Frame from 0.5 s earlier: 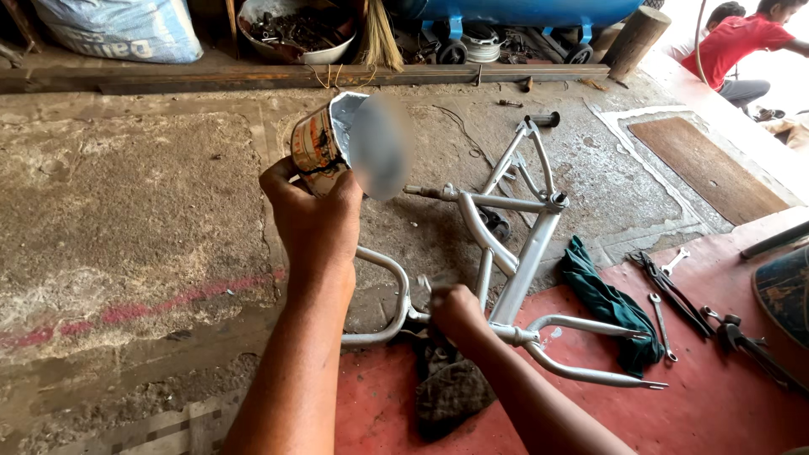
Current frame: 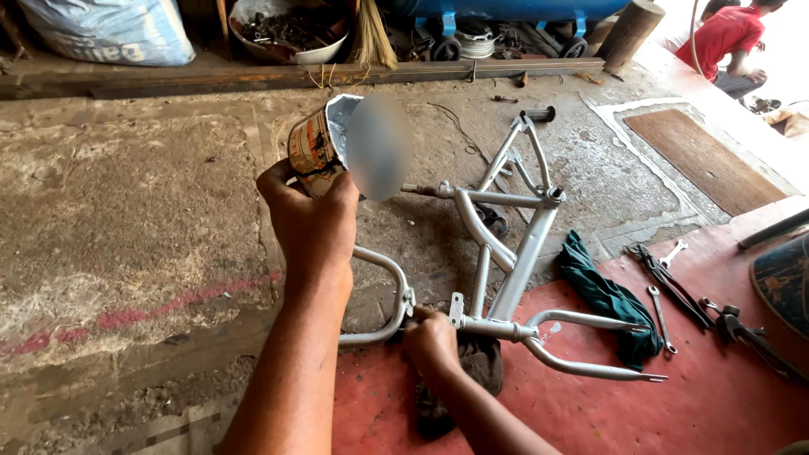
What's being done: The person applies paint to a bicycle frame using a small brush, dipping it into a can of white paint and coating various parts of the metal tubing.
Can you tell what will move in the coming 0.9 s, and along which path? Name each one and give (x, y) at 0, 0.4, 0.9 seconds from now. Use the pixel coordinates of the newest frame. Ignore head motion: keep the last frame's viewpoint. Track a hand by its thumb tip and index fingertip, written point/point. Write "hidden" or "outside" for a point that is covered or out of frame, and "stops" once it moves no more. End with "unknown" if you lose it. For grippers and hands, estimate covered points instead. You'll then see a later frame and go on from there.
open can of white paint: (336, 145) (340, 148) (353, 154)
small paint brush: (412, 317) (408, 327) (463, 208)
left hand: (355, 180)/(303, 161) (357, 184)/(304, 164) (361, 177)/(325, 166)
right hand: (414, 322)/(415, 305) (416, 327)/(415, 318) (461, 235)/(462, 224)

